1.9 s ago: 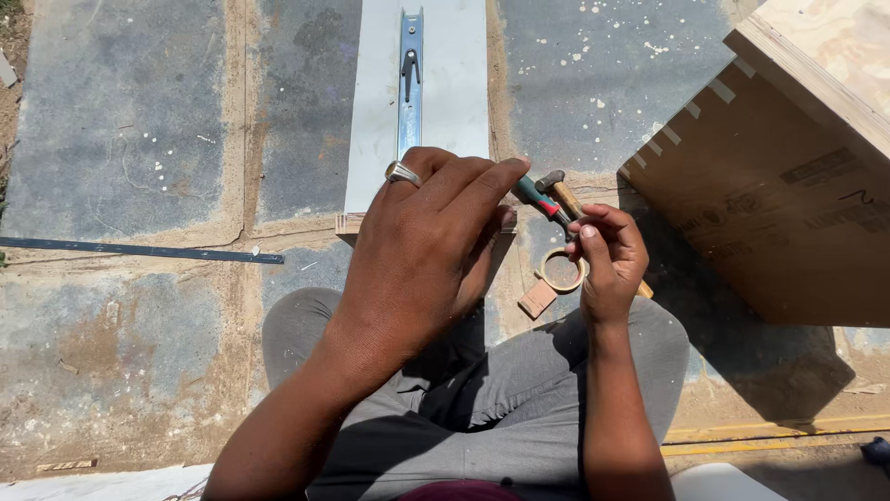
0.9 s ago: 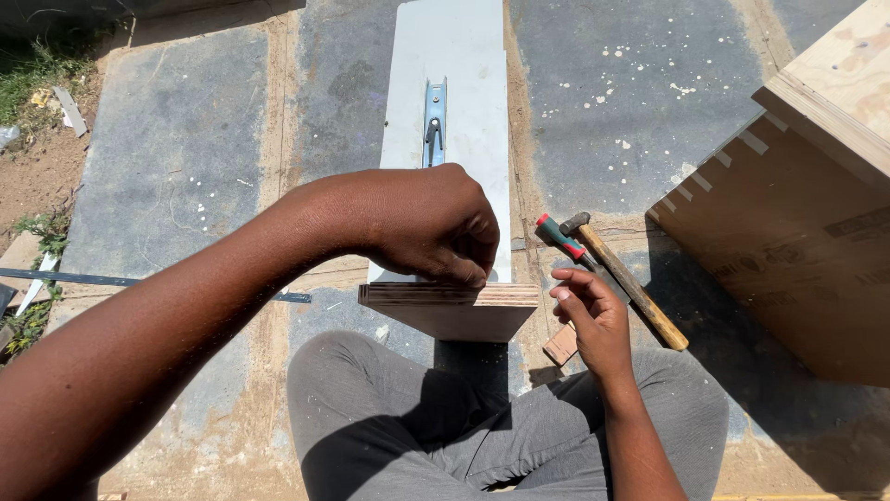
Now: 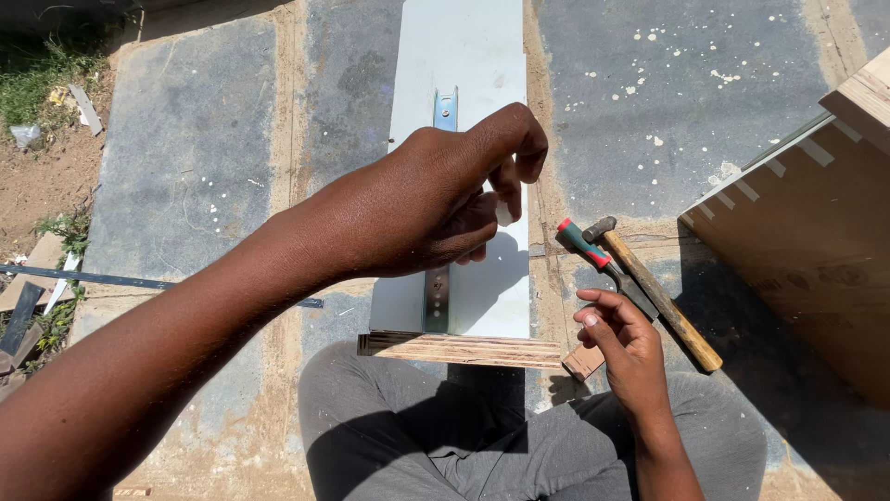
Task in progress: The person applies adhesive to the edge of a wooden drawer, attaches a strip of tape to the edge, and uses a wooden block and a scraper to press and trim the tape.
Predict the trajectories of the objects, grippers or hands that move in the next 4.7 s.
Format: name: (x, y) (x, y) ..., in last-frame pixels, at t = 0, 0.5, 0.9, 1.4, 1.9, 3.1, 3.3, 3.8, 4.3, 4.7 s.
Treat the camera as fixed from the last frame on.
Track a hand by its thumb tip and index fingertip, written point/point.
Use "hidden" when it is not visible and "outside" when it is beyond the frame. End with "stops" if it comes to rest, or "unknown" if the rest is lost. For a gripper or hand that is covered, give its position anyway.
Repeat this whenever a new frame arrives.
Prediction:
left hand: (504, 221)/(510, 199) (450, 340)/(447, 329) (450, 340)/(445, 328) (433, 289)/(421, 276) (440, 340)/(461, 335) (266, 291)/(278, 301) (300, 315)/(295, 310) (311, 317)/(312, 306) (350, 302)/(360, 290) (307, 312)/(307, 304)
right hand: (588, 316)/(581, 297) (585, 315)/(580, 296) (585, 315)/(579, 296) (584, 318)/(578, 298) (582, 314)/(577, 295) (582, 302)/(572, 292) (584, 304)/(582, 292) (613, 328)/(614, 322) (577, 303)/(577, 305) (585, 302)/(583, 308)

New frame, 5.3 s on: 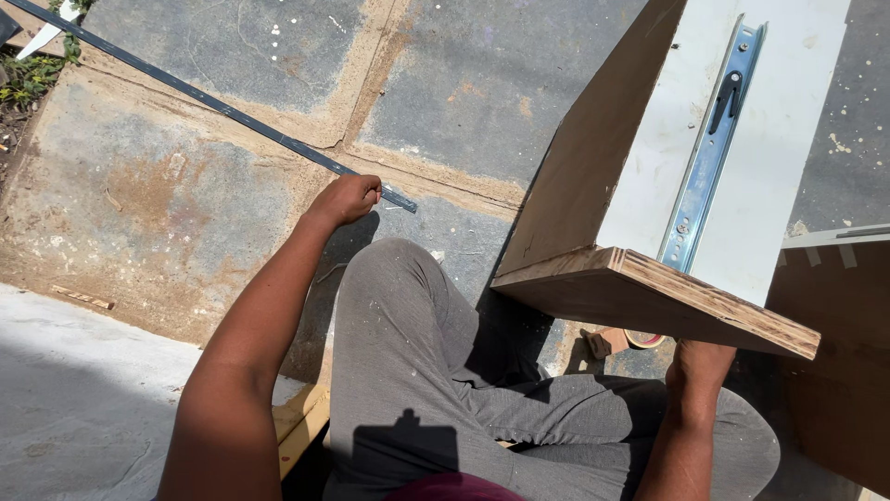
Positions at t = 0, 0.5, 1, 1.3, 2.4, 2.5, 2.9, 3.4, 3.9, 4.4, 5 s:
long dark edge-banding strip: (209, 102) (209, 102) (209, 102) (209, 102) (209, 102) (209, 102) (206, 95) (207, 91) (101, 363) hidden hidden
left hand: (374, 195)/(375, 197) (362, 221)/(367, 211) (361, 195)/(359, 199) (381, 172)/(367, 178) (403, 196)/(419, 182) (412, 195)/(421, 189) (389, 192)/(396, 176) (392, 159)/(395, 156) (549, 281)/(541, 256) (630, 338)/(644, 293) (719, 373)/(708, 363)
right hand: (695, 301)/(701, 290) (692, 303)/(702, 294) (688, 303)/(701, 292) (705, 300)/(697, 292) outside/(582, 477) (524, 426)/(518, 411) (505, 369)/(498, 371) (523, 391)/(518, 383) (590, 367)/(642, 311) outside (833, 474)/outside

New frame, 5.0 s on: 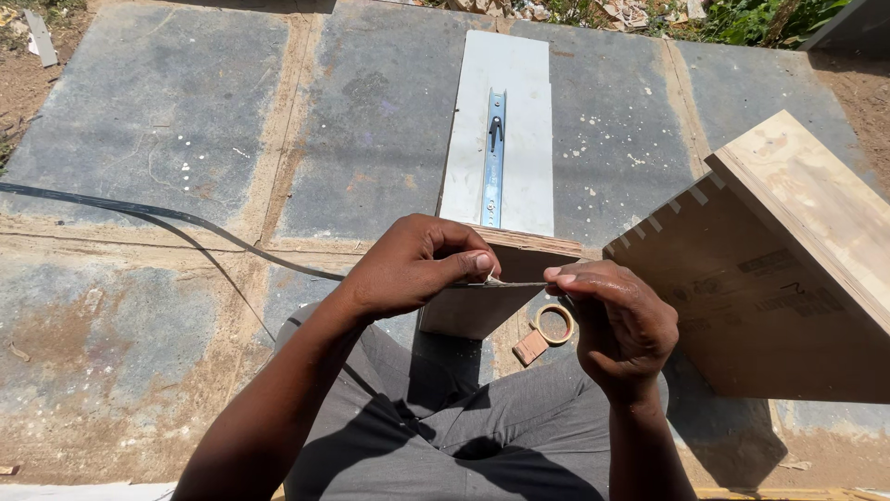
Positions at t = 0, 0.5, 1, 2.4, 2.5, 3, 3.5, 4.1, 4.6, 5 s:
long dark edge-banding strip: (236, 239) (198, 218) (270, 206) (330, 210) (323, 221) (282, 220) (198, 227) (244, 224) (264, 229) (160, 251)
left hand: (493, 263)/(498, 270) (491, 270)/(487, 273) (283, 170)/(288, 144) (431, 222)/(432, 216) (431, 223)/(434, 216) (437, 230)/(433, 225) (435, 230)/(432, 225) (426, 228)/(432, 210) (428, 229)/(415, 244) (418, 232)/(412, 247)
right hand: (566, 298)/(568, 275) (558, 295)/(554, 294) (557, 277)/(555, 257) (574, 250)/(560, 242) (572, 248)/(558, 242) (568, 243)/(553, 240) (525, 249)/(505, 219) (442, 251)/(442, 234) (442, 249)/(444, 234) (439, 256)/(434, 239)

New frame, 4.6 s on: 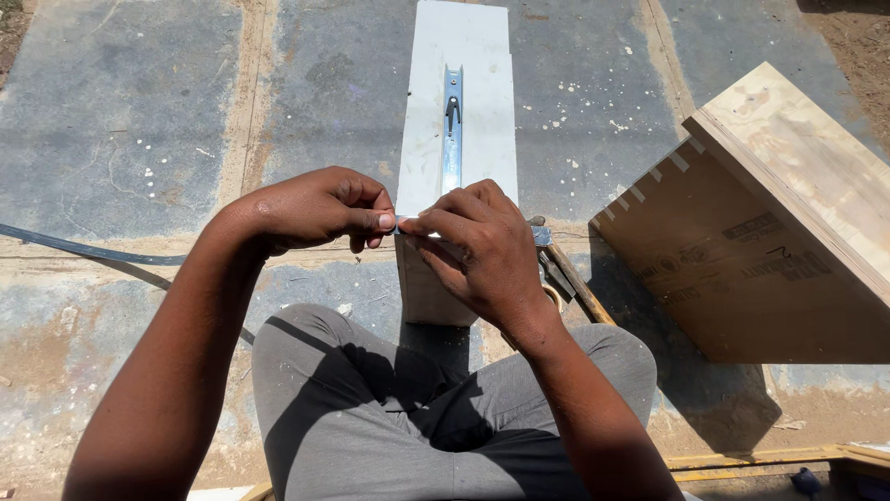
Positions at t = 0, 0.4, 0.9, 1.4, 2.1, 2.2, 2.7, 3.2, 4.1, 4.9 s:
long dark edge-banding strip: (167, 260) (106, 290) (92, 309) (114, 290) (181, 247) stops
short dark edge-banding piece: hidden hidden hidden hidden (416, 232) (420, 229) (440, 226) (463, 228) (464, 315) hidden
left hand: (396, 221)/(384, 237) (385, 225)/(381, 242) (383, 224)/(375, 242) (380, 221)/(375, 236) (315, 227)/(310, 208) (347, 226)/(348, 206) (393, 234)/(398, 217) (396, 236)/(395, 220) (406, 320)/(402, 302) (363, 271)/(372, 280)
right hand: (411, 242)/(411, 226) (408, 250)/(399, 233) (410, 246)/(396, 231) (412, 247)/(398, 231) (404, 249)/(399, 228) (407, 247)/(404, 225) (443, 253)/(447, 227) (531, 249)/(530, 232) (533, 317)/(532, 307) outside

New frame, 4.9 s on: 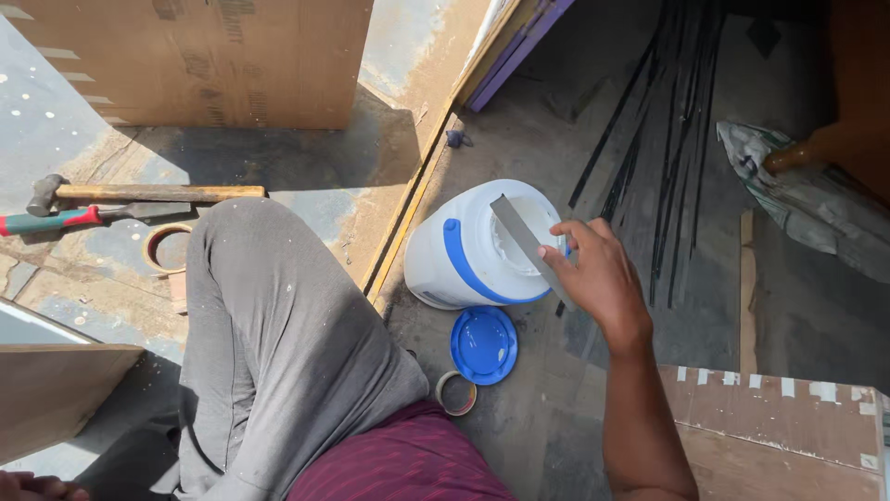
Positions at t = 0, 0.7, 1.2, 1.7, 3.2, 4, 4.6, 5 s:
short dark edge-banding piece: hidden hidden (60, 479) hidden (152, 429) (156, 424) (147, 424) (133, 419)
flat grey scraper: (531, 248) (580, 225) (604, 201) (591, 243) outside outside outside outside
left hand: outside/(34, 442) (18, 444)/(42, 448) (25, 459)/(43, 461) (24, 459)/(50, 456) (91, 407)/(116, 410) (90, 403)/(118, 400) (94, 406)/(120, 398) (97, 406)/(125, 397)
right hand: (540, 254)/(556, 232) (585, 254)/(594, 236) (542, 216)/(537, 223) (601, 235)/(591, 231) outside outside outside outside

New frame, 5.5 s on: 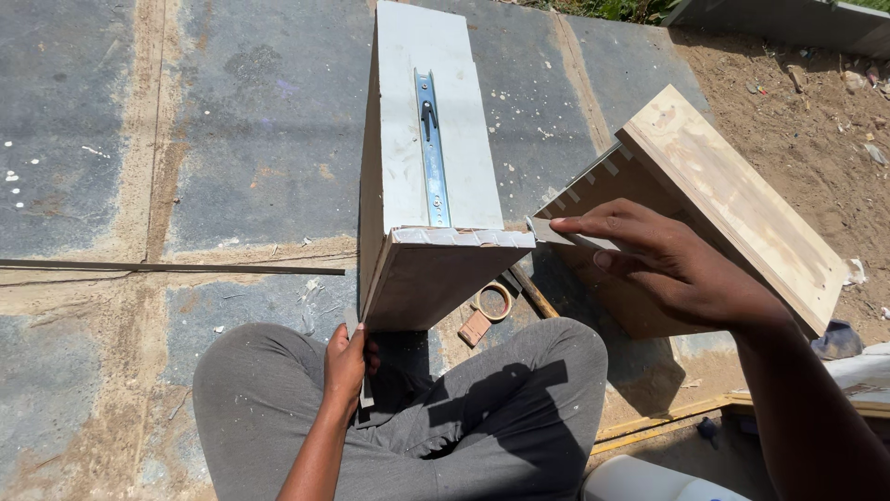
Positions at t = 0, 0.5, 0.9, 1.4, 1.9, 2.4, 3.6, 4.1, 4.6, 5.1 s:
short dark edge-banding piece: (360, 341) (352, 340) (348, 342) (349, 340) (348, 341) (347, 338) stops
flat grey scraper: (605, 245) (413, 101) (380, 105) (376, 129) (380, 98) (412, 121) (466, 98) (484, 110) (520, 109) (578, 150)
right hand: (599, 265)/(557, 222) (472, 183)/(400, 209) (425, 171)/(361, 201) (429, 186)/(357, 212) (421, 169)/(359, 193) (460, 184)/(395, 201) (495, 179)/(441, 196) (508, 187)/(461, 198) (536, 185)/(488, 192) (562, 205)/(518, 182)

